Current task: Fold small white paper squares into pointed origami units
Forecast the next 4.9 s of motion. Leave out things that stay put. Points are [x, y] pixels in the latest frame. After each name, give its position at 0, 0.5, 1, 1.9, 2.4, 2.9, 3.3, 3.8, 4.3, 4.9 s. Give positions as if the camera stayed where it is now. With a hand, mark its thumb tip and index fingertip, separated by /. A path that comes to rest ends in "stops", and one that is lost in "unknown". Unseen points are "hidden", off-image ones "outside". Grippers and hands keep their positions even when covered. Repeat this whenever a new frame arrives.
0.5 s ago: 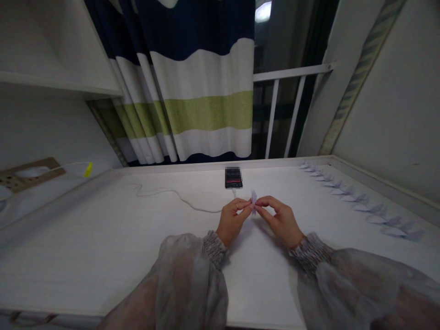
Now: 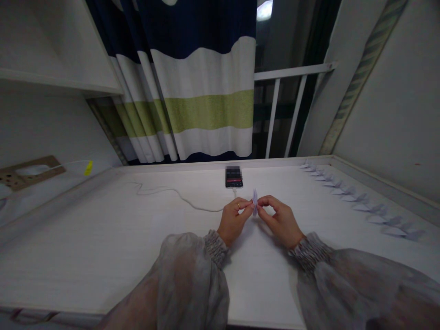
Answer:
white folded paper origami piece: [255, 202] [256, 199] [256, 202] [258, 204] [258, 202] [256, 205] [255, 208] [253, 209] stops
left hand: [254, 206]/[258, 208] [255, 206]/[253, 201] [252, 205]/[252, 206] [258, 209]/[256, 207] [256, 209]/[252, 203] [254, 209]/[254, 206] [255, 208]/[252, 206] [254, 208]/[252, 206] [259, 207]/[254, 205] [258, 206]/[256, 206]
right hand: [258, 207]/[256, 207] [258, 206]/[260, 199] [256, 208]/[256, 207] [258, 209]/[259, 208] [257, 210]/[256, 207] [257, 209]/[256, 208] [255, 210]/[257, 208] [254, 208]/[256, 208] stops

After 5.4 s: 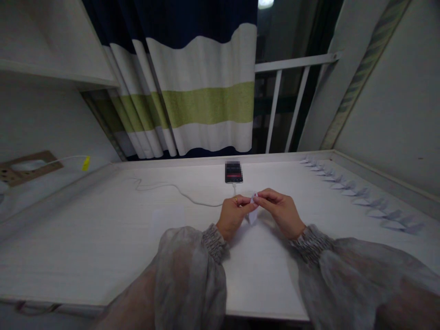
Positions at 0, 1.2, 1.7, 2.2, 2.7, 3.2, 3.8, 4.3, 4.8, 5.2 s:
left hand: [260, 204]/[257, 204] [263, 207]/[258, 209] [264, 208]/[258, 211] [265, 207]/[260, 210] [255, 199]/[251, 197] [254, 199]/[247, 192] [253, 203]/[254, 196] [257, 208]/[255, 200] stops
right hand: [254, 199]/[255, 199] [259, 195]/[258, 201] [256, 199]/[258, 204] [261, 192]/[257, 199] [250, 206]/[254, 206] [256, 203]/[254, 198] [259, 207]/[255, 202] [261, 205]/[258, 203] [259, 200]/[260, 200] [257, 199]/[258, 201]

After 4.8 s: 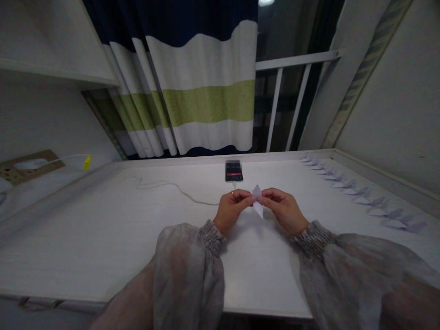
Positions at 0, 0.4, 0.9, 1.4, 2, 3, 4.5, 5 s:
white folded paper origami piece: [258, 202] [255, 201] [255, 202] [254, 205] [252, 208] [258, 215] [251, 199] [251, 201]
left hand: [257, 199]/[253, 199] [256, 198]/[252, 198] [257, 199]/[248, 195] [257, 199]/[253, 195] [255, 198]/[250, 203] [269, 214]/[263, 212] [257, 198]/[250, 201] [252, 196]/[249, 199]
right hand: [258, 199]/[260, 199] [257, 198]/[258, 200] [257, 198]/[261, 198] [255, 199]/[261, 199] [254, 201]/[261, 196] [257, 196]/[261, 203] [255, 201]/[254, 203] [250, 205]/[251, 206]

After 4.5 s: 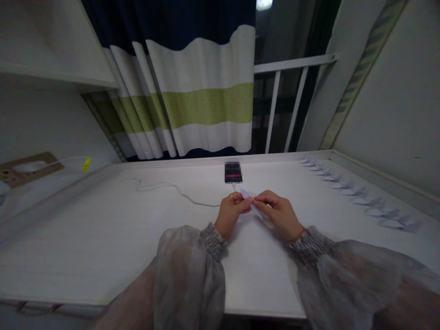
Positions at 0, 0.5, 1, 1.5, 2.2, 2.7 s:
left hand: [255, 199]/[249, 202] [250, 197]/[248, 200] [248, 192]/[247, 201] [246, 190]/[246, 199] [251, 194]/[251, 199] [245, 193]/[243, 197]
right hand: [254, 202]/[252, 204] [249, 206]/[250, 207] [251, 205]/[252, 209] [252, 202]/[251, 207] [260, 198]/[257, 200] [249, 212]/[243, 203]

